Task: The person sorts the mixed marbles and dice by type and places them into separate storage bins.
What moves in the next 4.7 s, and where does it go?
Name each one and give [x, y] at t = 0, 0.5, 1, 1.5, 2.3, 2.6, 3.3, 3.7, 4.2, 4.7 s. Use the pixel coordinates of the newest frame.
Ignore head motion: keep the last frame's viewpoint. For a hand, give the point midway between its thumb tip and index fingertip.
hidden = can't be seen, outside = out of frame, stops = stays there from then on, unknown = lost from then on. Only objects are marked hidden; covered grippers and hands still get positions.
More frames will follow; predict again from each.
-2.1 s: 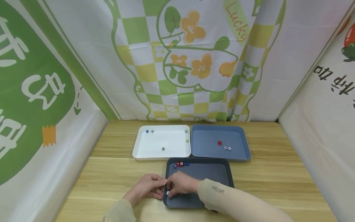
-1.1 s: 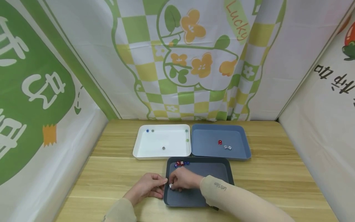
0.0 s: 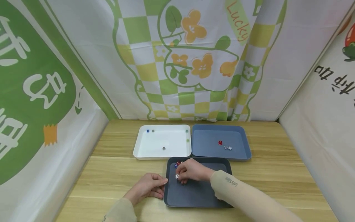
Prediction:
white die: [177, 176] [182, 168] [191, 157] [205, 146] [215, 148] [215, 149] stops
right hand: [173, 177] [177, 168] [186, 156] [199, 146] [209, 149] [210, 150] [211, 149] [208, 144] [196, 146] [185, 157]

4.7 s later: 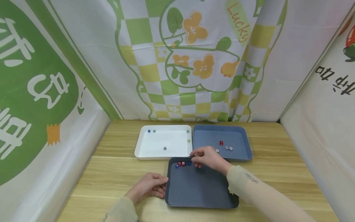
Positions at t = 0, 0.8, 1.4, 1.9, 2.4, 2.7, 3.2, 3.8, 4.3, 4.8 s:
dark red die: [183, 163] [183, 163] [183, 165] [183, 169] [184, 173] [184, 175] [185, 175] [188, 167] [195, 158] [203, 147]
right hand: [186, 157] [180, 164] [179, 167] [178, 169] [179, 172] [179, 174] [179, 174] [183, 167] [188, 157] [197, 147]

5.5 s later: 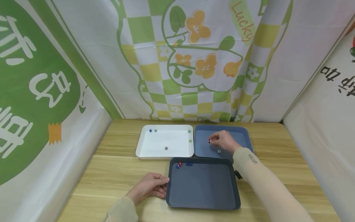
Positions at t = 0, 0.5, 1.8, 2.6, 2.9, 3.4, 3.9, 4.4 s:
right hand: [204, 140] [206, 140] [209, 145] [210, 140] [209, 139] [194, 148] [184, 154] [181, 158]

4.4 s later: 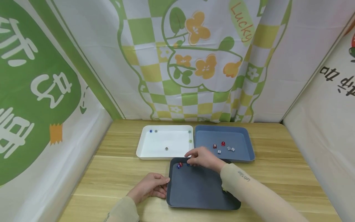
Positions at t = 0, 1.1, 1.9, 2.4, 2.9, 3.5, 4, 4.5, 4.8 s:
red die: [181, 165] [181, 165] [184, 170] [185, 171] [188, 167] [198, 156] [210, 148] [222, 142] [225, 142]
right hand: [181, 158] [177, 166] [179, 170] [180, 171] [183, 167] [192, 155] [205, 147] [215, 142] [219, 141]

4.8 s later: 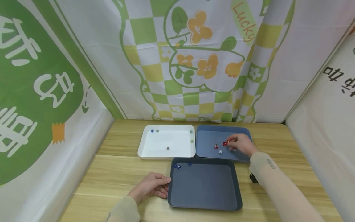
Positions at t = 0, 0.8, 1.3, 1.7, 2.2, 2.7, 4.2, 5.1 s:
right hand: [221, 141] [226, 142] [225, 143] [224, 144] [224, 143] [218, 140] [191, 154] [182, 161]

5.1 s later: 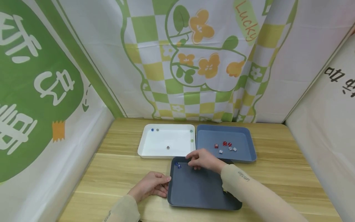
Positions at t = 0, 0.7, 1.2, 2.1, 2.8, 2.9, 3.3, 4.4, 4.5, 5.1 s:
blue die: [179, 166] [179, 166] [179, 166] [179, 169] [182, 172] [182, 173] [183, 173] [196, 161] [198, 159] [207, 149]
right hand: [182, 160] [177, 164] [176, 165] [174, 169] [177, 172] [177, 173] [178, 173] [190, 159] [191, 157] [202, 148]

